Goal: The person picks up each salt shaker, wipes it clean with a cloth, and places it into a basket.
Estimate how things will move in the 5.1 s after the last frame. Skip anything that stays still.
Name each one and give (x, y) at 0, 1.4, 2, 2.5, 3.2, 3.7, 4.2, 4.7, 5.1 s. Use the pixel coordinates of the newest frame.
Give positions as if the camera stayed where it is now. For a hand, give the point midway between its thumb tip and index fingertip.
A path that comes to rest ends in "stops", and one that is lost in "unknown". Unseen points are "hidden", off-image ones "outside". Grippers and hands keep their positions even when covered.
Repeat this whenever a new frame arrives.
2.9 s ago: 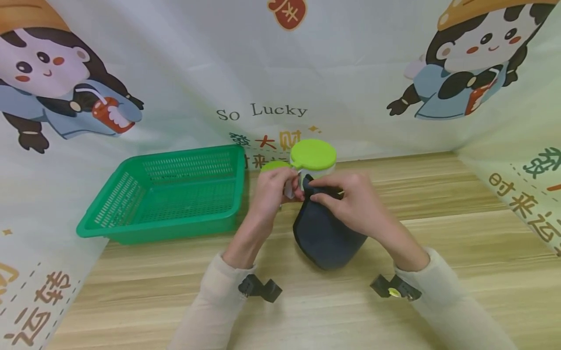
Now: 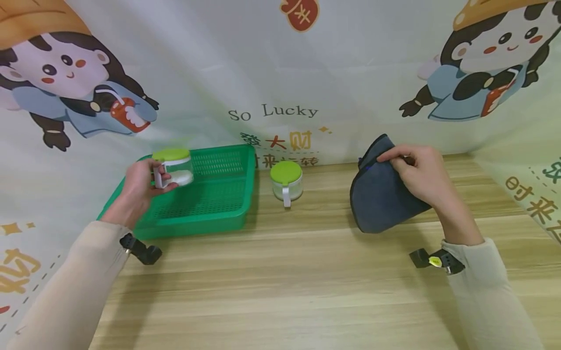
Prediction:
salt shaker with green lid: (174, 167) (172, 185) stops
salt shaker with green lid: (287, 181) (287, 181) (287, 181) (287, 181) (287, 181) (287, 181) (287, 181) (297, 180) (301, 177)
left hand: (165, 164) (169, 192) (163, 190) (178, 160) (264, 166) (277, 189) (283, 190) stops

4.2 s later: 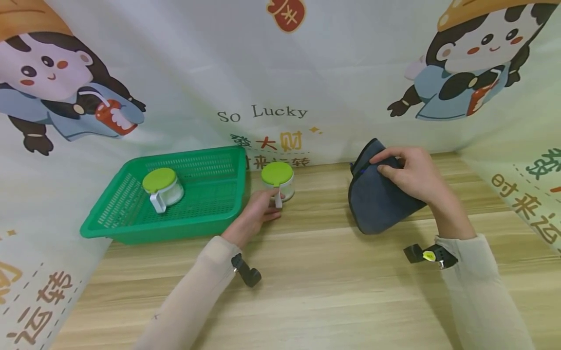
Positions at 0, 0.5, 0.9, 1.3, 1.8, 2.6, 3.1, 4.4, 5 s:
salt shaker with green lid: (278, 181) (279, 182) (281, 180) (287, 168) (297, 159) (309, 162) (316, 163) stops
dark blue-gray cloth: (381, 193) (382, 193) (382, 194) (380, 195) (377, 202) (350, 229) stops
left hand: (275, 191) (275, 192) (275, 190) (278, 182) (283, 176) (293, 181) (298, 185) stops
right hand: (363, 164) (363, 164) (362, 164) (359, 164) (353, 166) (318, 194) stops

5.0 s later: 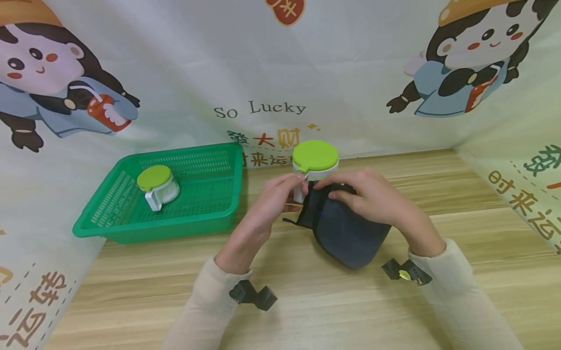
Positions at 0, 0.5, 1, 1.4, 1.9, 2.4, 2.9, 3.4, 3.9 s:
dark blue-gray cloth: (347, 226) (354, 235) (347, 222) (354, 232) (350, 222) (353, 223) stops

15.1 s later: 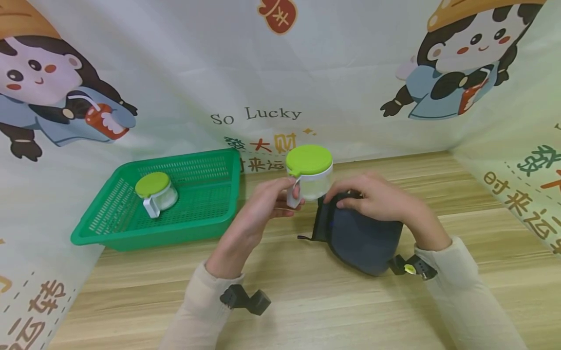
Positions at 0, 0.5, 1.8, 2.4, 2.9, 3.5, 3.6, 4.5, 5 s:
salt shaker with green lid: (310, 171) (311, 172) (307, 171) (307, 171) (309, 172) (317, 175) stops
dark blue-gray cloth: (360, 235) (358, 224) (362, 211) (353, 219) (350, 210) (353, 201) (350, 206) (352, 199) (358, 202)
right hand: (321, 202) (323, 192) (333, 175) (324, 180) (328, 171) (331, 166) (329, 168) (331, 163) (334, 167)

